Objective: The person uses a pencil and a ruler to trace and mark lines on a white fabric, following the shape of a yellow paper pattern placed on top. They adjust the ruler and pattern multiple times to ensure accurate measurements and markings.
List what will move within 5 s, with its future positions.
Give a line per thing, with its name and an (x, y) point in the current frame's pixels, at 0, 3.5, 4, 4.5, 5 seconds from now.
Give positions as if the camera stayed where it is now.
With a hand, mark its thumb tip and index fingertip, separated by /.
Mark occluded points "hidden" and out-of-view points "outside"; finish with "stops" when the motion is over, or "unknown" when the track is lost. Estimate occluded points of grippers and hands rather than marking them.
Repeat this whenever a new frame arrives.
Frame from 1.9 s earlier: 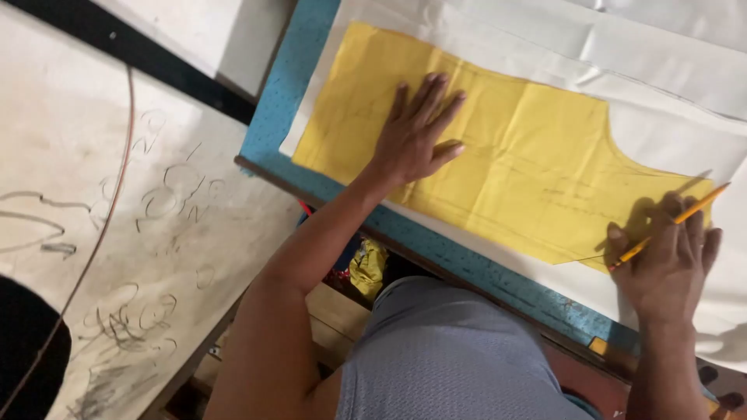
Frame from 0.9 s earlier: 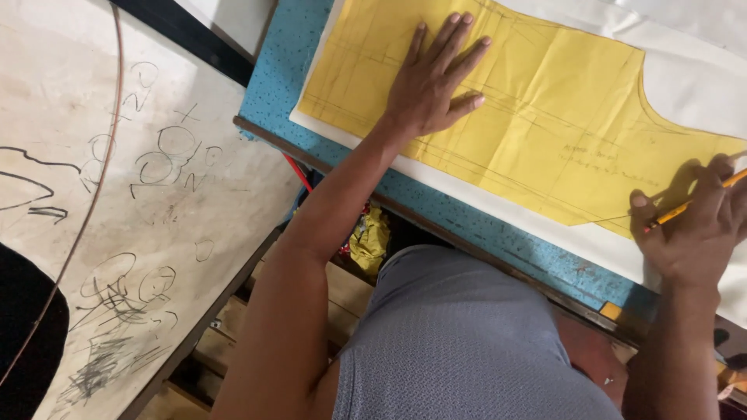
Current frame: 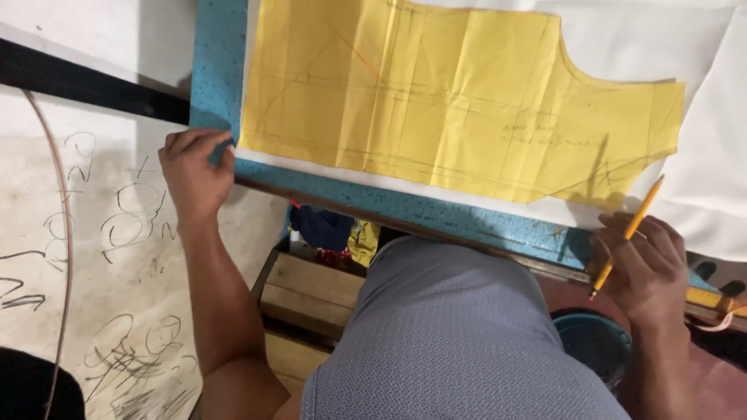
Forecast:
yellow pencil: (628, 236) hidden (737, 126) (685, 171) (737, 169)
yellow paper pattern: (449, 103) (449, 103) (449, 103) (466, 109) (464, 102)
white fabric: (665, 47) (689, 20) outside stops
left hand: (228, 149)/(231, 134) outside (411, 73)/(413, 20) (445, 144)/(442, 90) (448, 146)/(446, 91)

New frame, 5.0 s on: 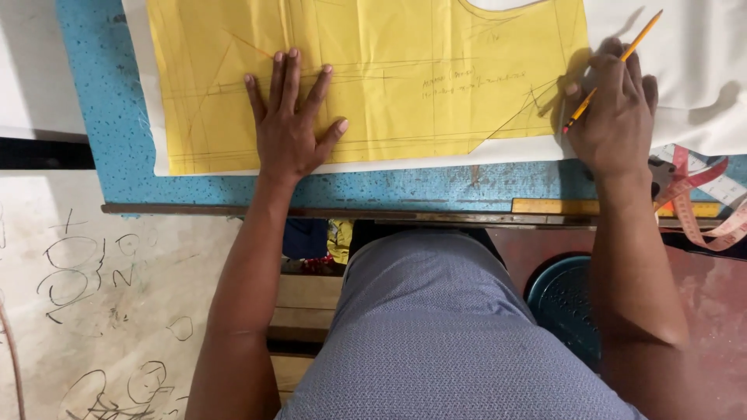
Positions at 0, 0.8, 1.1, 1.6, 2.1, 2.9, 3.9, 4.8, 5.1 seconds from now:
yellow pencil: (613, 72) (538, 111) (526, 114) (518, 117) (531, 123) (561, 91) (607, 90) (658, 166) (668, 181)
yellow paper pattern: (364, 75) (357, 93) (345, 94) (337, 96) (341, 96) (353, 77) (365, 82) stops
dark notched metal weight: (662, 177) (662, 177) (662, 177) (662, 177) (662, 177) (662, 177) (662, 177) (619, 186) (622, 191)
left hand: (347, 121)/(329, 66) (328, 125)/(291, 64) (268, 135)/(234, 78) (269, 135)/(232, 83) (269, 130)/(228, 83) (275, 136)/(230, 93) (301, 144)/(230, 83) (301, 149)/(240, 81) (301, 149)/(237, 80)
right hand: (579, 81)/(593, 69) (507, 104)/(533, 81) (491, 111)/(517, 83) (481, 122)/(510, 95) (498, 116)/(525, 90) (521, 114)/(540, 75) (565, 106)/(580, 83) (620, 189)/(631, 174) (629, 206)/(635, 199)

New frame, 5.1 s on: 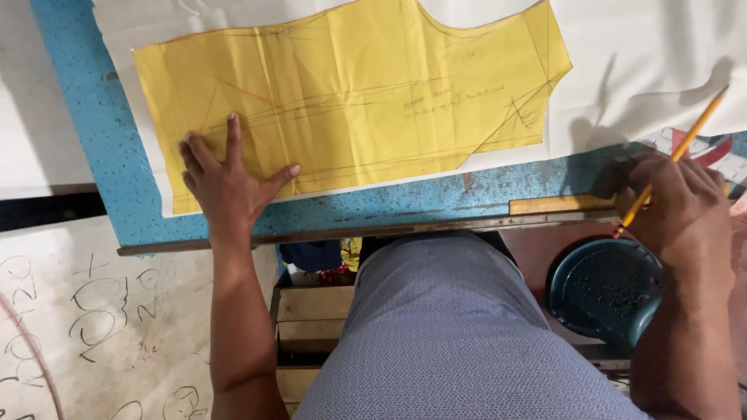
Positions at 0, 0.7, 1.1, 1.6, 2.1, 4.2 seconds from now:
yellow pencil: (672, 161) (329, 128) (474, 61) outside outside hidden
dark notched metal weight: (628, 175) (518, 122) (446, 88) (470, 89) stops
black tailor scissors: outside outside outside outside outside (406, 116)
left hand: (297, 170)/(229, 113) (301, 170)/(239, 110) (303, 168)/(237, 114) (294, 163)/(248, 119) (295, 159)/(244, 116) (225, 191)/(205, 150)
right hand: (635, 191)/(639, 183) (346, 141)/(334, 136) (449, 86)/(461, 76) outside outside (425, 164)/(442, 160)

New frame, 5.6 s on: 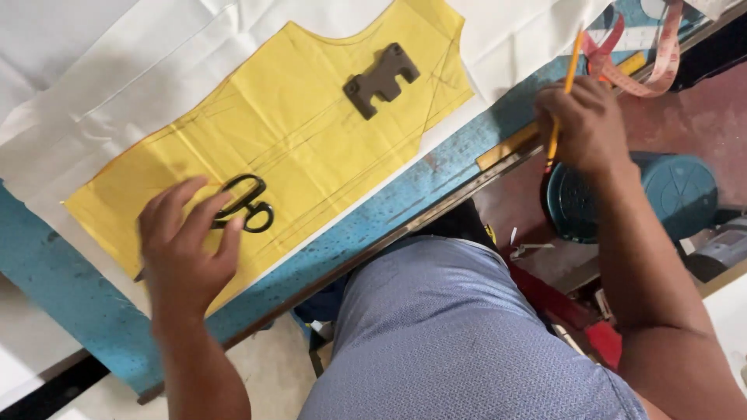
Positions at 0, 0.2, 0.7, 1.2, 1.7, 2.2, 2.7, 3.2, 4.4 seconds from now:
yellow pencil: (565, 98) (578, 89) (619, 34) (589, 22) outside outside (558, 20) (608, 4) outside
straight steel ruler: (624, 39) (624, 39) (620, 41) (615, 43) (611, 46) outside (421, 37) (436, 22) outside
left hand: (233, 212)/(232, 195) (347, 124)/(354, 106) (424, 34)/(428, 6) (438, 70)/(434, 42) (418, 71)/(416, 32) (403, 59)/(407, 28) (436, 79)/(409, 33) (441, 39)/outside (456, 27)/outside
right hand: (539, 104)/(537, 104) (558, 100)/(561, 95) (596, 44)/(602, 32) (594, 40)/(588, 34) (661, 32)/(657, 20) outside (533, 55)/(529, 9) (588, 30)/(567, 13) outside

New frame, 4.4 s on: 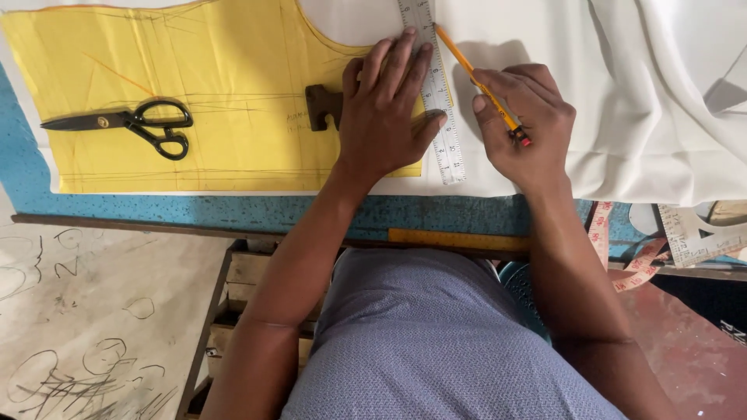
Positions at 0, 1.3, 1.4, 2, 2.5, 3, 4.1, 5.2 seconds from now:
yellow pencil: (482, 85) (491, 164) (503, 187) outside outside (567, 253) (532, 306) (504, 289)
straight steel ruler: (434, 82) (432, 72) (430, 59) (441, 73) (440, 77) (437, 75) (436, 68) (445, 151)
left hand: (448, 110)/(428, 46) (451, 112)/(432, 47) (451, 114)/(435, 47) (448, 118)/(438, 56) (450, 117)/(438, 53) (449, 121)/(433, 55) (441, 88)/(428, 48) (316, 221)/(308, 200)
right hand: (480, 94)/(475, 77) (489, 175)/(483, 159) (493, 195)/(489, 182) outside/(470, 12) outside (556, 244)/(553, 237) (510, 289)/(506, 306) (476, 175)/(506, 182)

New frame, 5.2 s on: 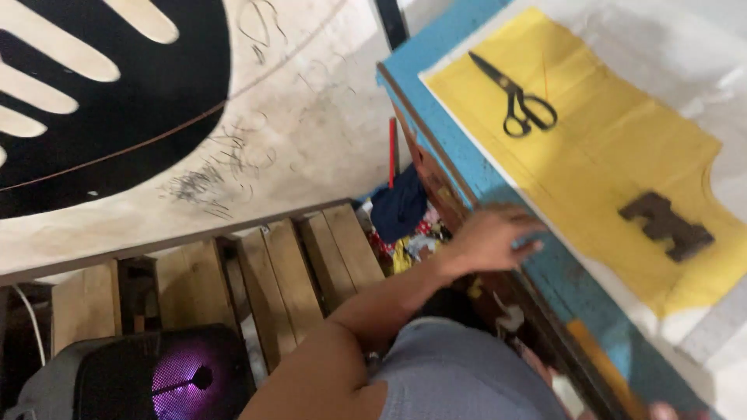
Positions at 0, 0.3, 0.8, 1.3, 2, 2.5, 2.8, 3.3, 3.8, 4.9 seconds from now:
yellow pencil: outside outside outside (395, 279) (368, 252) (382, 251) (389, 261) (394, 270) (399, 275) (420, 272)
left hand: (538, 244)/(548, 228) (460, 189)/(468, 183) (467, 177)/(479, 171) (454, 183)/(463, 176) (459, 182)/(465, 178) (460, 184)/(464, 178) (459, 181)/(464, 177) (460, 184)/(463, 177) (461, 186)/(462, 180) (468, 181)/(452, 176)
right hand: (682, 354)/(697, 387) (630, 394)/outside outside/(576, 413) (388, 266)/(391, 285) (365, 248)/(371, 263) (379, 256)/(382, 266) (383, 262)/(387, 269) (388, 262)/(392, 274) (394, 266)/(396, 277) (416, 266)/(416, 284)

